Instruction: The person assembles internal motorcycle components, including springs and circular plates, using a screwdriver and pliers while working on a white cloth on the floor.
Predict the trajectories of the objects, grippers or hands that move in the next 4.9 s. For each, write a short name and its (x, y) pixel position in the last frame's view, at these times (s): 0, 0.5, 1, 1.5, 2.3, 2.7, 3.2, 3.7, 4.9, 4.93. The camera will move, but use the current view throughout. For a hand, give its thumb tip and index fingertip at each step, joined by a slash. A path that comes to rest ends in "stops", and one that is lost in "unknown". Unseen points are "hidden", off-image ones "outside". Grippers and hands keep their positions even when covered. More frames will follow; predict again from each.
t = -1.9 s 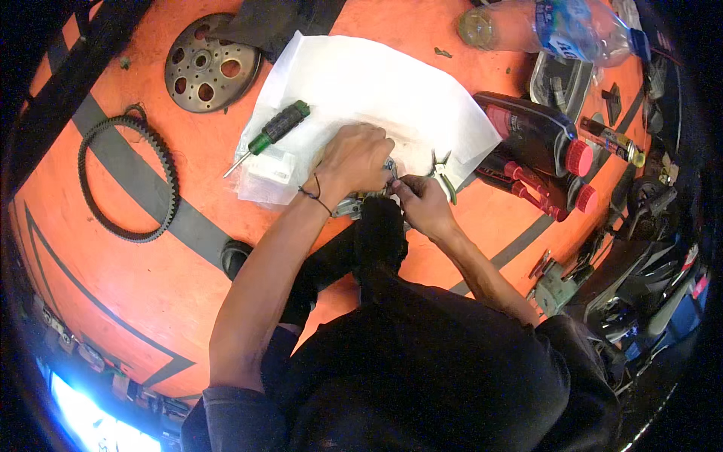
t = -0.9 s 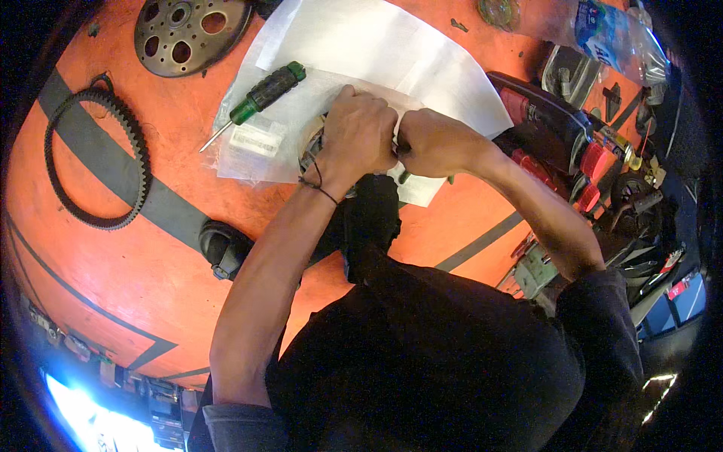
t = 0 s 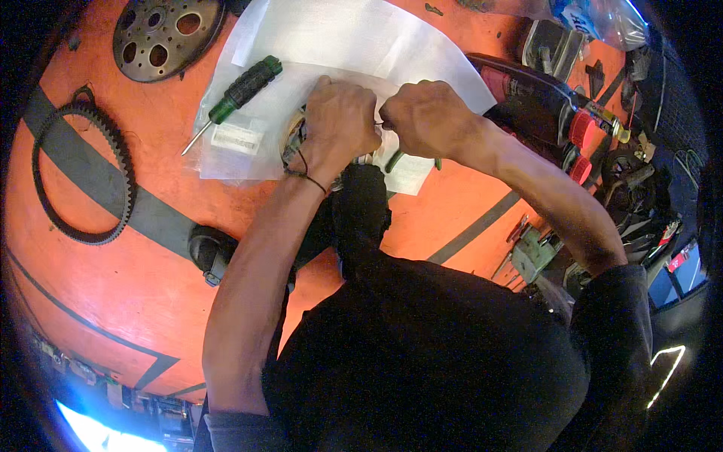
green-handled screwdriver: (234, 99) (234, 99) (234, 99) (234, 99) (224, 106) (227, 81) (436, 135) (387, 160) (507, 128) (505, 131)
round metal clutch shoe assembly: (325, 144) (324, 142) (340, 135) (338, 138) (334, 155) (342, 146) (328, 142) (330, 139) (329, 148) (329, 148)
thin metal hook tool: (381, 123) (380, 124) (391, 114) (401, 105) hidden hidden (395, 115) stops
left hand: (366, 121)/(360, 116) (365, 122)/(355, 115) (377, 118)/(370, 111) (371, 132)/(363, 115) (367, 116)/(359, 102) (372, 121)/(370, 85) (363, 105)/(365, 97) (369, 91)/(364, 87) (369, 98)/(365, 93) (370, 99)/(367, 91)
right hand: (401, 125)/(395, 120) (394, 133)/(392, 128) (435, 107)/(432, 101) (409, 118)/(410, 119) (259, 101)/(244, 91) (254, 107)/(235, 62) (411, 146)/(426, 117) (387, 159)/(383, 143) (503, 113)/(495, 97) (496, 121)/(490, 108)

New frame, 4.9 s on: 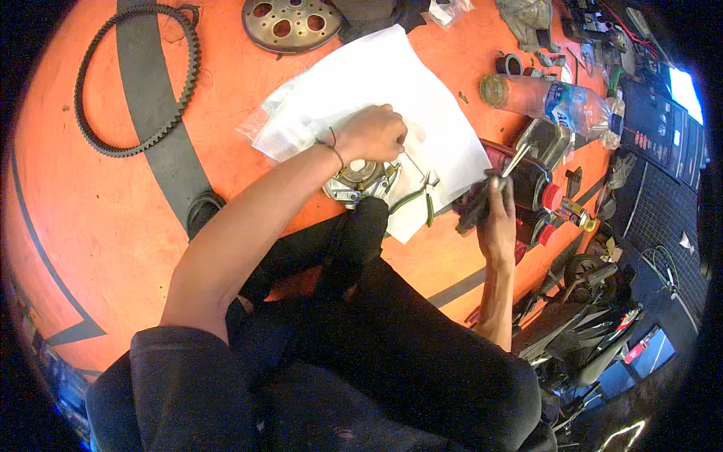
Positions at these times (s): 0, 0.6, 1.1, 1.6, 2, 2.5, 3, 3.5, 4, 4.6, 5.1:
green-handled screwdriver: (495, 190) (469, 204) (458, 200) (450, 196) (436, 207) (436, 203) (447, 222) (456, 225) (431, 165) stops
round metal clutch shoe assembly: (359, 172) (360, 167) (360, 167) (360, 167) (360, 167) (360, 167) (360, 167) (360, 167) (369, 169) (342, 167) (348, 167)
left hand: (397, 149)/(396, 143) (472, 221)/(496, 179) (464, 219)/(486, 175) (462, 223)/(480, 177) (453, 225)/(463, 195) (454, 223)/(453, 208) (450, 236)/(454, 219) (435, 213)/(464, 191) (363, 146)/(394, 140) (316, 142)/(320, 116) (347, 176)/(362, 168)
right hand: (489, 182)/(485, 175) (469, 218)/(484, 199) (461, 213)/(476, 194) (454, 214)/(469, 194) (437, 226)/(454, 203) (437, 222)/(456, 192) (509, 201)/(521, 159) (483, 228)/(471, 222) (414, 196)/(434, 178) (422, 205)/(426, 201) (423, 206)/(429, 201)

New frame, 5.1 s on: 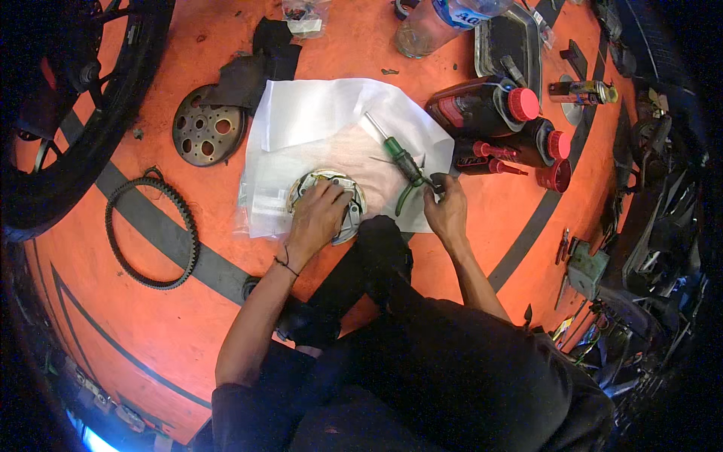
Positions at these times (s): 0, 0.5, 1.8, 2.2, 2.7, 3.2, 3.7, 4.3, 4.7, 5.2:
thin metal hook tool: (384, 160) (384, 160) (393, 205) (388, 205) (384, 200) (383, 195) (377, 193) (365, 193) (369, 189) (376, 192)
left hand: (340, 208)/(348, 195) (339, 216)/(347, 201) (337, 217)/(349, 203) (339, 215)/(348, 204) (337, 217)/(346, 202) (341, 216)/(350, 202) (339, 210)/(347, 199) (337, 214)/(344, 197) (336, 204)/(345, 190) (335, 191)/(349, 176)
right hand: (428, 190)/(432, 181) (431, 182)/(433, 173) (389, 193)/(387, 191) (384, 200)/(382, 199) (382, 194)/(382, 195) (382, 195)/(381, 197) (368, 199)/(375, 194) (361, 199)/(366, 192) (366, 193)/(367, 186) (376, 195)/(372, 190)

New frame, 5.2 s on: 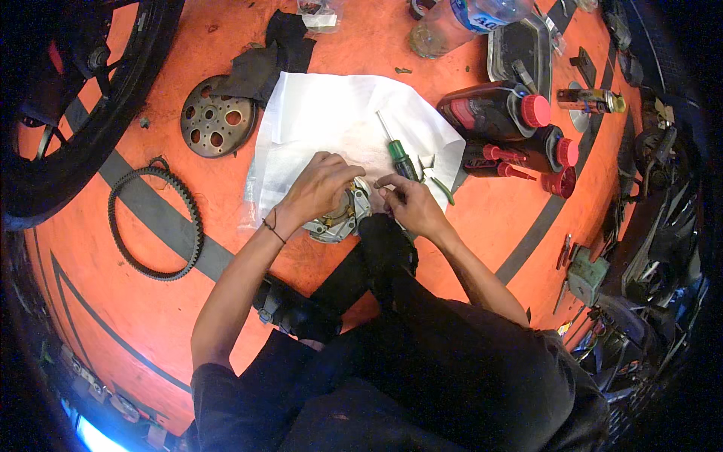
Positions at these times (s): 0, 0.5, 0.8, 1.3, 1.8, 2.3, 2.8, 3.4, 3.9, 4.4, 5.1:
thin metal hook tool: (385, 190) (377, 189) (373, 187) (364, 182) (367, 189) (370, 188) (373, 188) (374, 186) (371, 182) (348, 115) (396, 183)
left hand: (345, 187)/(360, 173) (347, 186)/(363, 172) (350, 186)/(360, 166) (357, 194)/(345, 167) (355, 187)/(346, 171) (362, 189)/(346, 173) (362, 187)/(350, 177) (362, 184)/(356, 179) (362, 181)/(355, 179) (370, 190)/(367, 184) (365, 184)/(354, 166)
right hand: (386, 193)/(382, 188) (381, 196)/(379, 192) (374, 192)/(376, 196) (369, 193)/(374, 192) (369, 193)/(369, 187) (374, 194)/(380, 194) (374, 191)/(378, 195) (382, 192)/(390, 191) (380, 183)/(389, 180) (346, 111)/(356, 103) (406, 187)/(408, 185)

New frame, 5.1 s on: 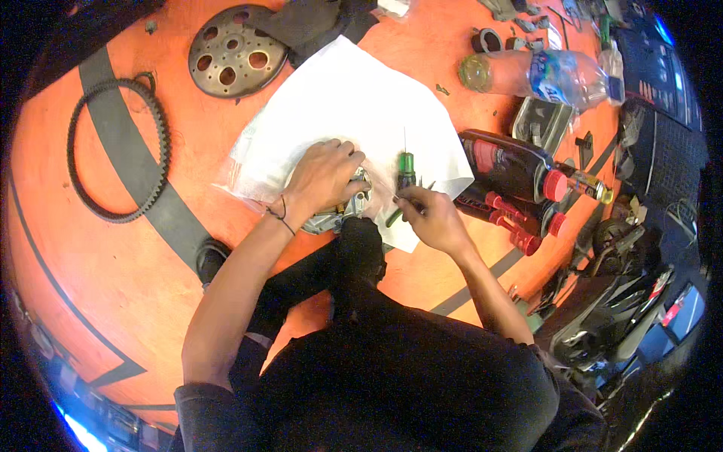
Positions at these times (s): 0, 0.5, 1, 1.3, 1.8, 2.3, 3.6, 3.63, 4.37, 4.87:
thin metal hook tool: (392, 194) (372, 190) (369, 190) (363, 205) (363, 201) (359, 191) (362, 183) (362, 183) (363, 183) (368, 195)
right hand: (403, 202)/(402, 200) (378, 198)/(373, 200) (366, 196)/(372, 191) (364, 217)/(364, 202) (366, 225)/(352, 206) (361, 221)/(349, 206) (374, 214)/(363, 196) (373, 213)/(362, 196) (369, 217)/(363, 198) (369, 210)/(374, 214)

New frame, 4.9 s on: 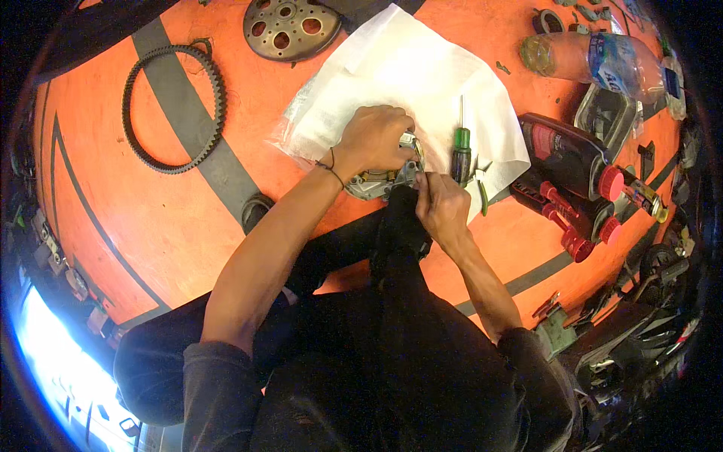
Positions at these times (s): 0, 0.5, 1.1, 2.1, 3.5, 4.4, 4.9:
green-handled screwdriver: (461, 145) (461, 145) (461, 145) (461, 145) (454, 146) (507, 202) (483, 207)
thin metal hook tool: (420, 167) (422, 162) (422, 157) (474, 145) hidden hidden hidden
left hand: (409, 153)/(405, 133) (403, 152)/(406, 134) (411, 158)/(407, 136) (417, 157)/(413, 141) (405, 138)/(402, 123) (490, 207)/(531, 190) (482, 216)/(503, 183)
right hand: (420, 182)/(424, 187) (421, 174)/(427, 167) (431, 163)/(425, 160) (488, 133)/(485, 150) (451, 164)/(460, 166) (499, 219)/(520, 208) (480, 217)/(497, 199)

